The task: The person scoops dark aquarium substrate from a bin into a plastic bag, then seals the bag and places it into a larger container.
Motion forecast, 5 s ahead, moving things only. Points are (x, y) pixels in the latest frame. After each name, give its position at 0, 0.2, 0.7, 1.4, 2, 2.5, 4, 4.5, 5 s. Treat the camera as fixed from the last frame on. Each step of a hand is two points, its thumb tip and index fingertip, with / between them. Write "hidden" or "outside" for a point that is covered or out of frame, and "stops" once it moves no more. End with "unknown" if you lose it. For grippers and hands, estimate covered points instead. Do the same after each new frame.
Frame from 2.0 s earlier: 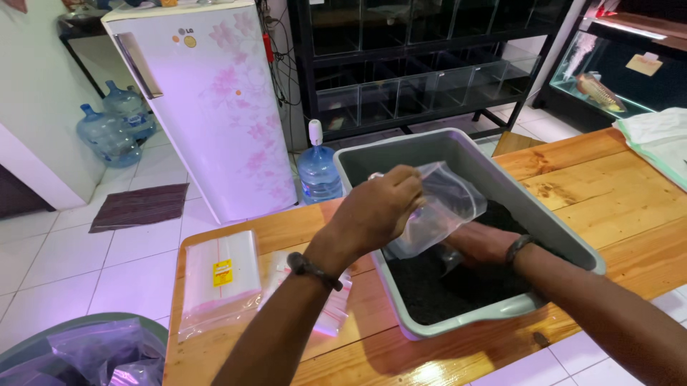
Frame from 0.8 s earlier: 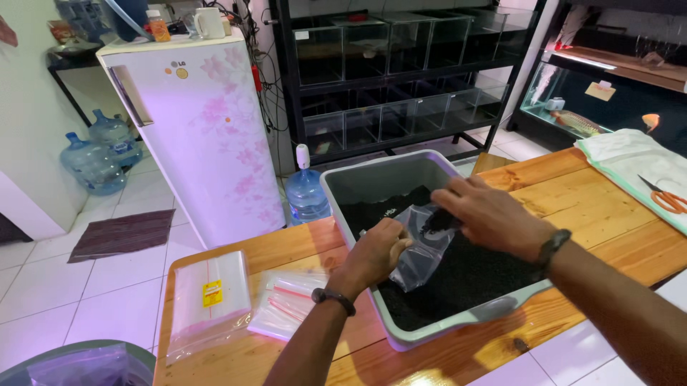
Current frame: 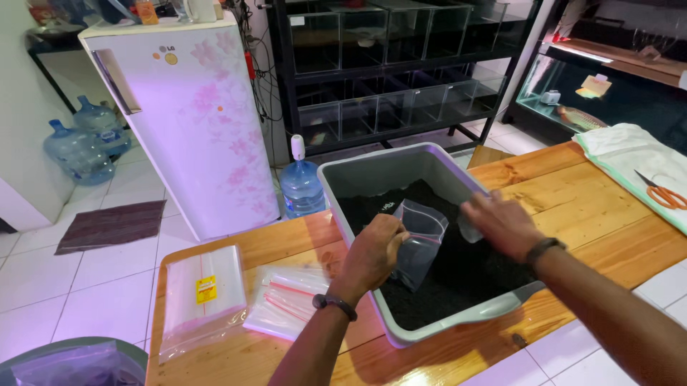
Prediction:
clear plastic scoop: (469, 226) (456, 251) (447, 263) (437, 207) (459, 214) (449, 271) (463, 217) (455, 269) (454, 251)
right hand: (487, 222)/(470, 211) (458, 243)/(446, 240) (457, 281)/(441, 266) (460, 216)/(435, 189) (476, 208)/(457, 198) (453, 263)/(440, 269) (483, 208)/(462, 197) (460, 258)/(443, 262) (464, 272)/(446, 245)

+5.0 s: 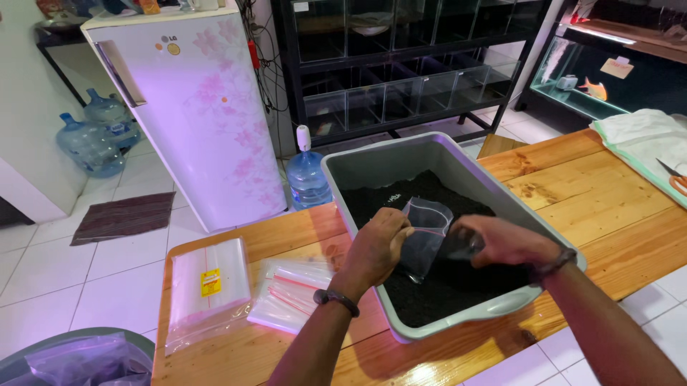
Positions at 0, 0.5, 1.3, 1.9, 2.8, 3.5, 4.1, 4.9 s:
clear plastic scoop: (462, 244) (477, 206) (480, 213) (483, 248) (480, 218) (445, 189) (461, 271) (470, 202)
right hand: (472, 265)/(453, 238) (478, 224)/(482, 191) (495, 235)/(485, 194) (488, 246)/(479, 245) (495, 240)/(460, 213) (470, 192)/(442, 183) (465, 259)/(454, 270) (488, 228)/(460, 195)

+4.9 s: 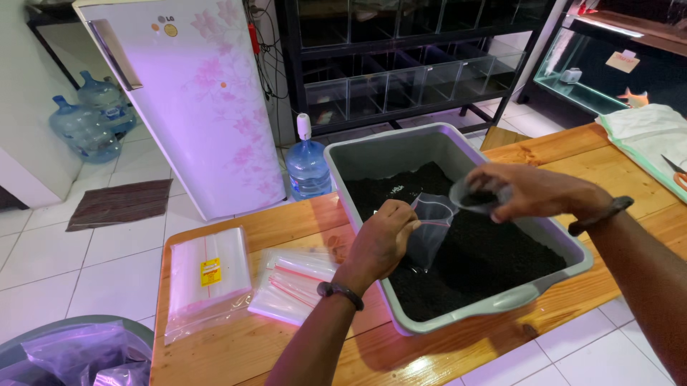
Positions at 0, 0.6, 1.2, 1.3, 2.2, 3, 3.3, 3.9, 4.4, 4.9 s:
clear plastic scoop: (478, 195) (448, 190) (469, 257) (464, 263) (474, 184) (486, 214) (478, 253) (480, 235) (456, 189) (476, 184)
right hand: (495, 222)/(467, 188) (469, 193)/(442, 177) (475, 248)/(460, 251) (469, 261)/(454, 265) (489, 206)/(468, 169) (502, 207)/(484, 195) (482, 256)/(466, 243) (487, 258)/(459, 232) (482, 196)/(449, 173) (500, 181)/(480, 164)

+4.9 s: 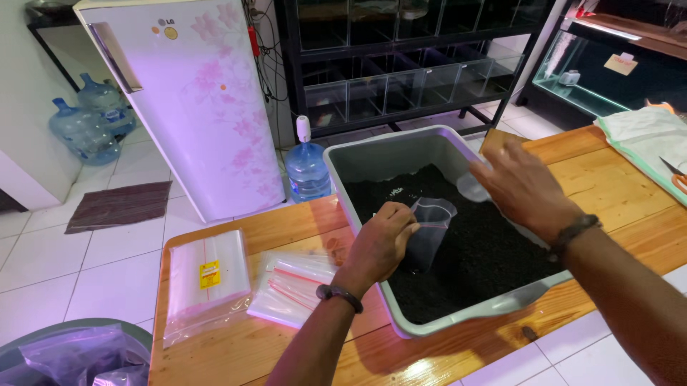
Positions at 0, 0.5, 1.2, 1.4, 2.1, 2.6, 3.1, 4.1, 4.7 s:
clear plastic scoop: (474, 187) (466, 259) (483, 207) (464, 191) (477, 193) (465, 261) (472, 250) (441, 185) (465, 263)
right hand: (498, 184)/(478, 167) (474, 261)/(454, 256) (496, 235)/(468, 197) (485, 202)/(457, 177) (503, 193)/(478, 173) (475, 260)/(451, 255) (487, 271)/(456, 244) (459, 183)/(437, 174) (448, 252)/(445, 214)

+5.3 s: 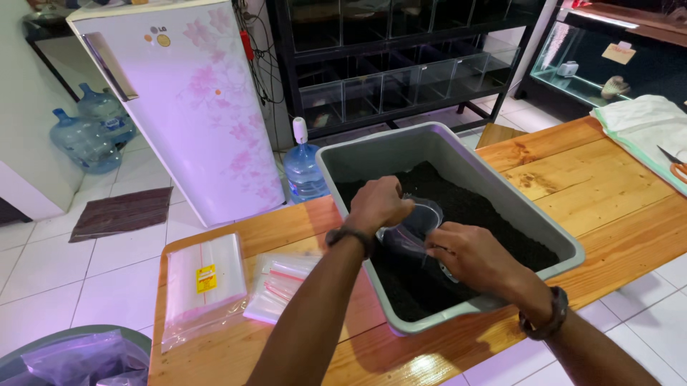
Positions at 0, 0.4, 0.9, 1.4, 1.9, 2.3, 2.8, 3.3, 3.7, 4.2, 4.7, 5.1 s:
clear zip bag with red seal: (411, 228) (424, 210) (414, 218) (411, 219) (416, 212) (424, 190) (381, 193) (286, 262) (266, 313) (266, 315) (260, 319) (251, 326)
left hand: (410, 199)/(398, 205) (386, 172)/(401, 177) (384, 166)/(392, 177) (379, 173)/(387, 175) (380, 170)/(383, 166) (386, 145)/(394, 151) (326, 139)/(336, 148) (228, 227)/(241, 227) (217, 294)/(227, 290) (239, 298)/(229, 284) (241, 294)/(227, 280) (243, 294)/(229, 277)
right hand: (431, 250)/(432, 249) (471, 196)/(474, 196) (460, 214)/(461, 210) (443, 252)/(449, 202) (466, 193)/(460, 190) (490, 150)/(480, 159) (447, 140)/(437, 153) (349, 204)/(339, 218) (311, 267)/(299, 274) (305, 263)/(294, 273) (274, 277)/(280, 262) (258, 285)/(252, 282)

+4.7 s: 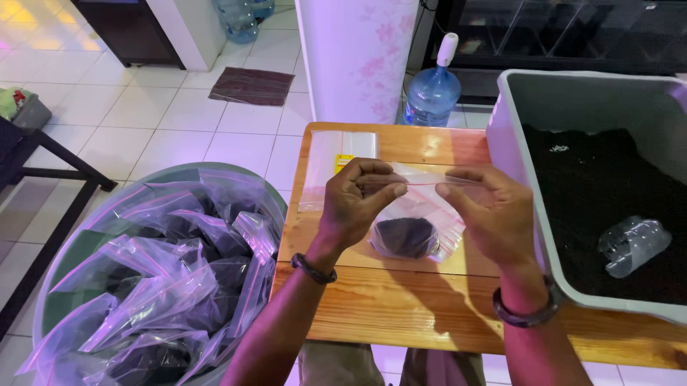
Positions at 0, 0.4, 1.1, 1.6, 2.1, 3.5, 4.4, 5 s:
clear zip bag with red seal: (411, 218) (407, 219) (408, 217) (408, 222) (412, 217) (193, 177) (203, 195) (201, 195)
left hand: (404, 188)/(391, 169) (410, 188)/(400, 167) (371, 189)/(363, 166) (419, 188)/(406, 153) (404, 185)/(392, 159) (148, 156)/(157, 152) (175, 180)/(182, 182) (163, 173)/(152, 163)
right hand: (439, 185)/(449, 172) (426, 185)/(423, 180) (430, 187)/(429, 183) (424, 189)/(423, 185) (483, 187)/(479, 183) (228, 150)/(227, 156) (212, 192)/(216, 198) (233, 195)/(240, 193)

